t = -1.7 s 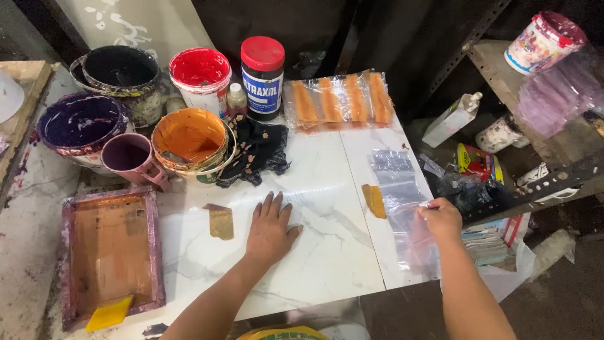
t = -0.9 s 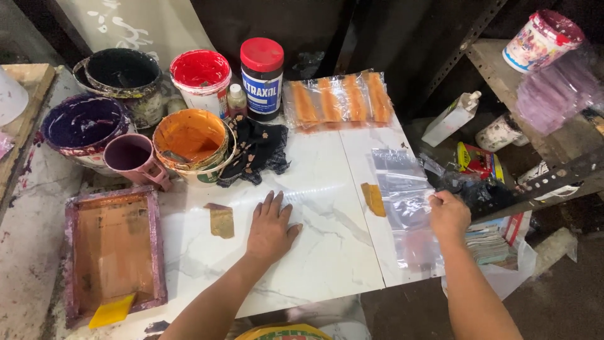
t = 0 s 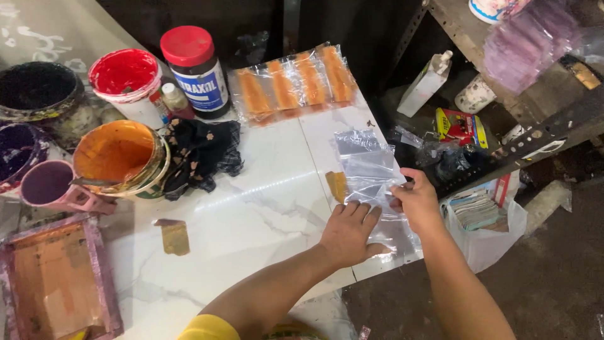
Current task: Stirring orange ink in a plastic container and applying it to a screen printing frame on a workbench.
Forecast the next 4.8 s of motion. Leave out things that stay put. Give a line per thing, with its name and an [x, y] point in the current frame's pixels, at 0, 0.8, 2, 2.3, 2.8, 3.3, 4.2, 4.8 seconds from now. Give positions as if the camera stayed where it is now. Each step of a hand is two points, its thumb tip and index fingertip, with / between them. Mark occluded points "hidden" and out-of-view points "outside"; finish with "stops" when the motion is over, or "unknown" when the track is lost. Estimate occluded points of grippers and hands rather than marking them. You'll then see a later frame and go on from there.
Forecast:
clear plastic sheet: [376, 194] [373, 195] [297, 178] [272, 185] [279, 210] [289, 188] [243, 213] [236, 220]
left hand: [385, 247]/[378, 210] [388, 205]/[390, 194] [233, 157]/[229, 144] [200, 174]/[192, 158] [211, 217]/[199, 202] [244, 176]/[231, 146] [208, 240]/[209, 222] [351, 211]/[336, 189]
right hand: [394, 187]/[402, 172] [414, 183]/[395, 173] [381, 189]/[394, 182] [376, 194]/[395, 182] [378, 202]/[383, 180] [328, 221]/[329, 190] [385, 165]/[380, 150] [393, 191]/[390, 171]

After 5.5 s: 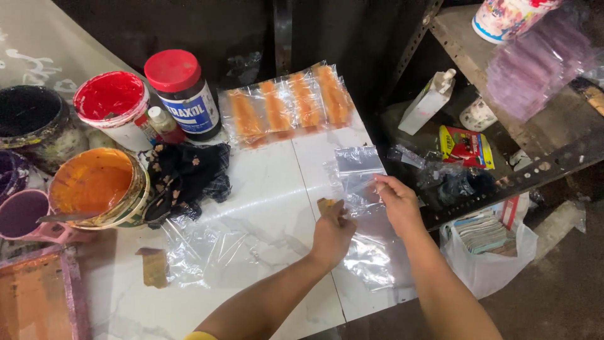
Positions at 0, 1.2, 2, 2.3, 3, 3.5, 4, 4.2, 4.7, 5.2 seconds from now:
clear plastic sheet: [222, 250] [230, 242] [226, 245] [225, 240] [229, 247] [201, 249] [214, 250] [221, 252] [236, 257] [243, 236]
left hand: [352, 225]/[343, 204] [233, 251]/[216, 229] [200, 276]/[182, 259] [199, 275]/[182, 258] [199, 268]/[185, 265] [180, 272]/[177, 277] [221, 302]/[231, 280] [137, 301]/[170, 251] [124, 280]/[132, 278] [154, 257]/[151, 250]
right hand: [379, 186]/[372, 178] [314, 250]/[313, 228] [259, 262]/[266, 248] [250, 248]/[253, 248] [256, 268]/[260, 255] [189, 256]/[204, 239] [183, 264]/[176, 256] [246, 258]/[240, 252] [302, 251]/[297, 244] [300, 229]/[305, 220]

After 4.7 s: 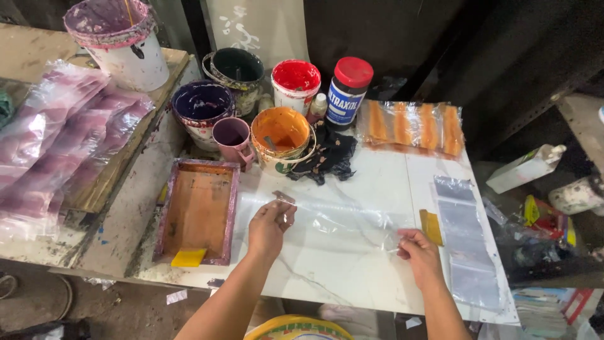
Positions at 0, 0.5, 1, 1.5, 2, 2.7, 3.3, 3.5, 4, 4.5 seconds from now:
clear plastic sheet: [342, 227] [344, 214] [343, 233] [344, 227] [343, 226] [346, 224] [341, 224] stops
left hand: [274, 204]/[279, 205] [287, 199]/[282, 194] [287, 221]/[277, 209] [292, 208]/[291, 203] [295, 200]/[291, 202] [292, 205]/[292, 203] [287, 197]/[290, 201] [285, 198]/[289, 201] [284, 196]/[288, 200] [286, 200]/[285, 206]
right hand: [402, 242]/[399, 235] [398, 225]/[401, 221] [392, 225]/[400, 227] [400, 225]/[399, 228] [399, 213]/[398, 221] [406, 217]/[400, 221] [403, 216]/[398, 222] [403, 215]/[398, 221] [404, 216]/[398, 222] [398, 216]/[394, 225]

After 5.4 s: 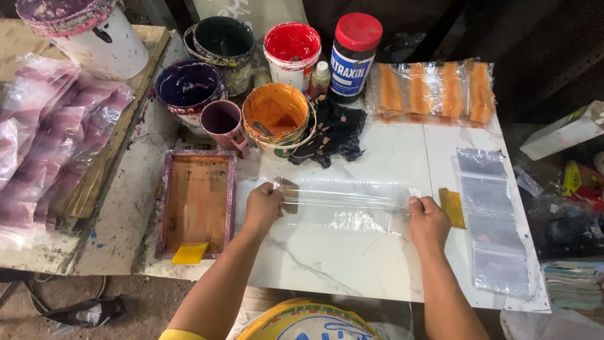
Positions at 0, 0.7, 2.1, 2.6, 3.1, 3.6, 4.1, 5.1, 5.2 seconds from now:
clear plastic sheet: [345, 206] [346, 206] [346, 203] [345, 201] [346, 203] [349, 207] [338, 215] stops
left hand: [278, 193]/[283, 195] [285, 198]/[285, 200] [279, 210]/[279, 204] [275, 211]/[273, 196] [278, 208]/[273, 200] [275, 219]/[270, 207] [263, 225]/[258, 213] stops
right hand: [414, 202]/[412, 210] [407, 206]/[408, 213] [408, 217]/[409, 220] [413, 216]/[413, 219] [416, 217]/[414, 221] [420, 231]/[424, 221] [411, 237]/[415, 229] stops

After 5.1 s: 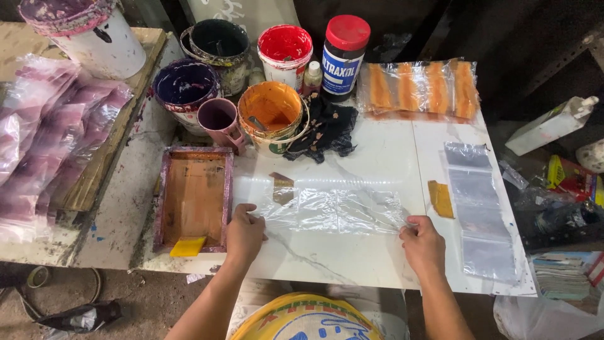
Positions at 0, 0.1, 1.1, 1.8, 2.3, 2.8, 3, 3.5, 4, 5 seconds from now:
left hand: [259, 220]/[254, 211] [260, 221]/[254, 211] [330, 230]/[313, 199] [287, 213]/[277, 187] [266, 200]/[267, 198] [266, 200]/[265, 187] [270, 198]/[263, 186] [266, 198]/[260, 187] [264, 197]/[257, 188] [315, 224]/[299, 194]
right hand: [406, 229]/[409, 222] [405, 229]/[409, 222] [399, 204]/[401, 188] [391, 216]/[411, 199] [394, 210]/[396, 208] [403, 209]/[409, 200] [402, 210]/[412, 198] [402, 214]/[411, 200] [399, 214]/[406, 201] [359, 223]/[371, 196]

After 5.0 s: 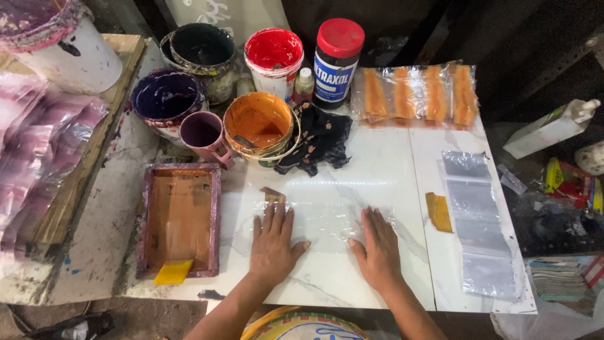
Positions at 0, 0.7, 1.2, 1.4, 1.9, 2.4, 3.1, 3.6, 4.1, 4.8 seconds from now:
left hand: [307, 241]/[290, 210] [287, 231]/[274, 207] [282, 233]/[269, 208] [281, 235]/[269, 211] [299, 247]/[293, 218] [333, 259]/[331, 227] [325, 249]/[306, 215] [295, 246]/[275, 214] [290, 245]/[276, 214] [311, 261]/[302, 227]
right hand: [353, 240]/[365, 212] [371, 232]/[388, 209] [386, 234]/[406, 214] [375, 240]/[391, 222] [357, 252]/[370, 223] [335, 248]/[345, 217] [354, 237]/[375, 212] [375, 253]/[392, 228] [375, 256]/[384, 242] [355, 249]/[370, 215]

